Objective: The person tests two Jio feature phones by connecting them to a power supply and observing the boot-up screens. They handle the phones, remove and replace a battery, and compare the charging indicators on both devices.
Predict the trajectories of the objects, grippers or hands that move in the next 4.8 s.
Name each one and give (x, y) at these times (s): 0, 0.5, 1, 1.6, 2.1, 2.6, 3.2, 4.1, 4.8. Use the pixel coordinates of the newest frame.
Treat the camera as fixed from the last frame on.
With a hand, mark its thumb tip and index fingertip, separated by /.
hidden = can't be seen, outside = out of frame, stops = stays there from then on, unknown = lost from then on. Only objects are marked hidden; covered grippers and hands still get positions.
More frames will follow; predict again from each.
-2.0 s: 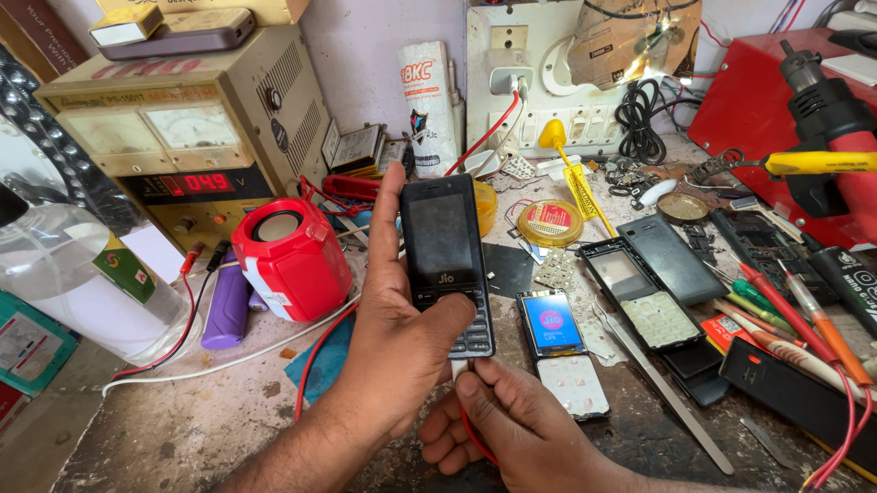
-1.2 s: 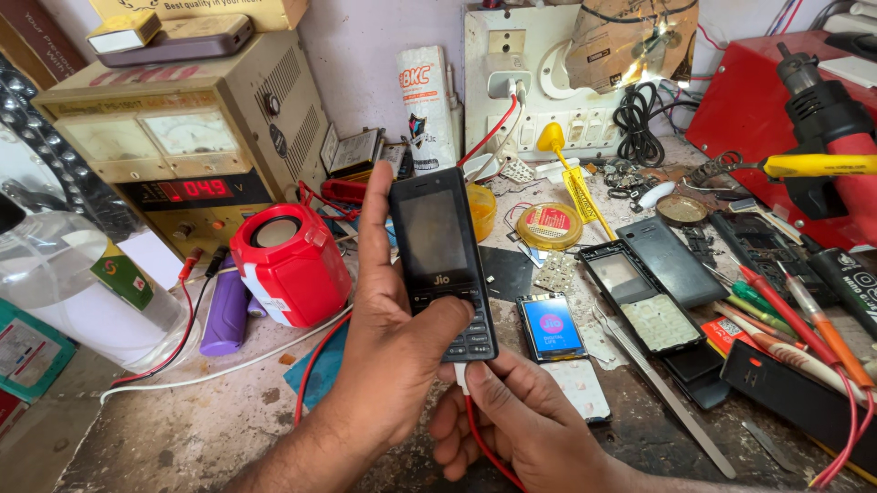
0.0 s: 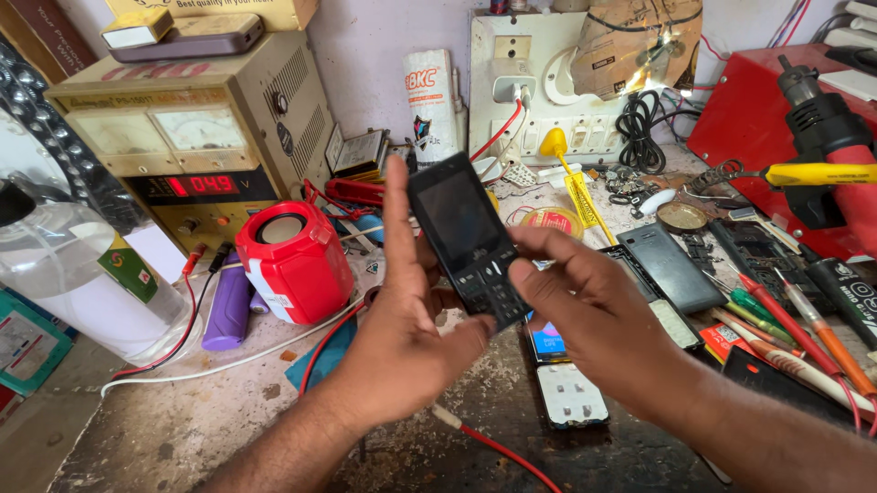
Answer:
black Jio keypad phone: (470, 244) (487, 251) (491, 252) (491, 254) (492, 256) (494, 258) (489, 262) (481, 270) (474, 277)
left hand: (489, 328)/(387, 167) (522, 359)/(431, 177) (516, 350)/(442, 178) (512, 346)/(448, 177) (515, 348)/(450, 181) (513, 348)/(451, 182) (501, 322)/(447, 182) (492, 323)/(437, 192) (476, 296)/(414, 188)
right hand: (518, 277)/(508, 234) (527, 281)/(500, 231) (527, 294)/(492, 240) (535, 292)/(503, 243) (533, 292)/(500, 240) (532, 295)/(500, 252) (526, 300)/(497, 262) (509, 309)/(478, 264) (507, 299)/(483, 257)

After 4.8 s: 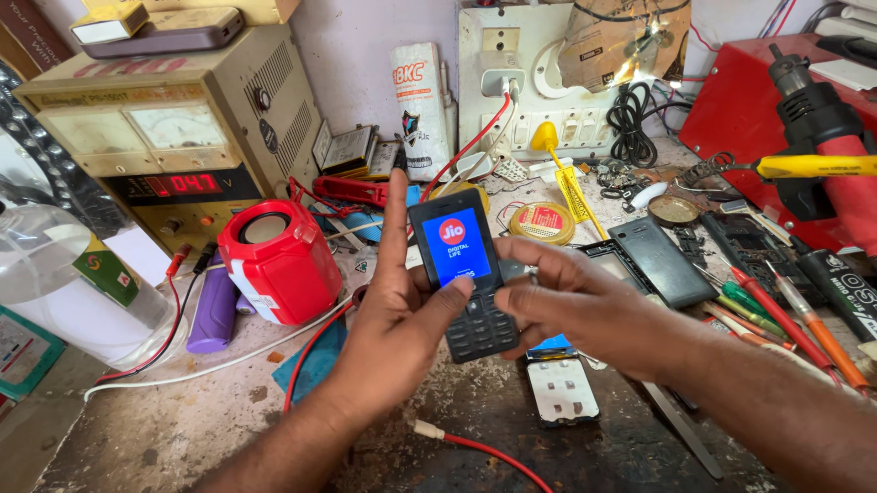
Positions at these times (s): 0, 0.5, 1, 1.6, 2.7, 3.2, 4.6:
black Jio keypad phone: (463, 275) (462, 344) (463, 363) (478, 376) stops
caseless Jio phone with white keypad board: (558, 368) (558, 368) (544, 353) (543, 330) (480, 278) (475, 272) (536, 284)
left hand: (467, 294)/(403, 185) (469, 344)/(446, 268) (471, 372)/(441, 291) (455, 287)/(429, 259) (478, 302)/(443, 215) (481, 301)/(438, 190) (460, 287)/(461, 252)
right hand: (499, 295)/(475, 254) (539, 342)/(547, 277) (527, 407)/(544, 273) (539, 369)/(553, 276) (495, 306)/(481, 235) (514, 287)/(477, 244) (568, 322)/(531, 270)

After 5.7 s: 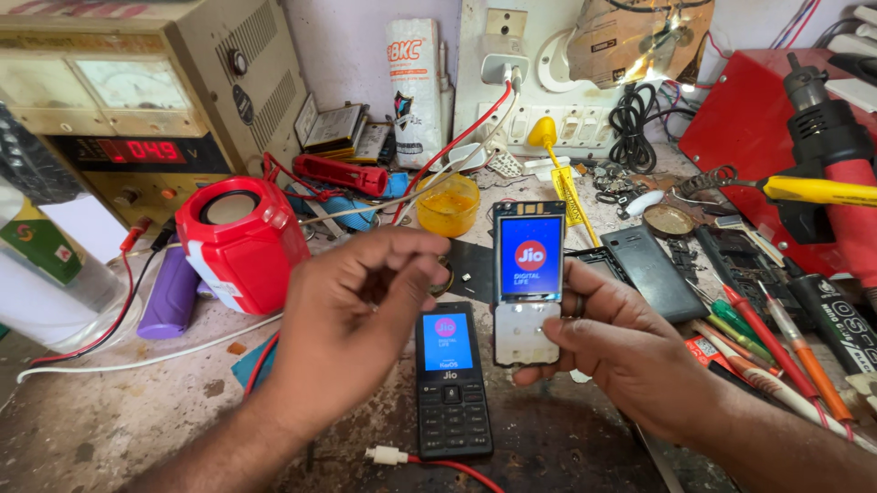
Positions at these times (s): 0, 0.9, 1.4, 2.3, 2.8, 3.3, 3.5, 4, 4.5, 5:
caseless Jio phone with white keypad board: (529, 285) (517, 291) (515, 299) (511, 306) (512, 306) (511, 310) (514, 310) stops
left hand: (429, 274)/(443, 251) (489, 340)/(493, 278) (492, 336)/(491, 298) (476, 324)/(494, 288) (481, 325)/(504, 289) (478, 326)/(495, 264) (479, 328)/(492, 259) (483, 331)/(494, 256) (484, 332)/(499, 264) (481, 334)/(498, 265)
right hand: (550, 317)/(515, 277) (545, 329)/(507, 274) (555, 313)/(505, 281) (557, 310)/(500, 285) (557, 307)/(502, 286) (558, 313)/(502, 286) (561, 312)/(501, 285) (561, 314)/(501, 283) (560, 317)/(502, 287) (560, 319)/(501, 301)

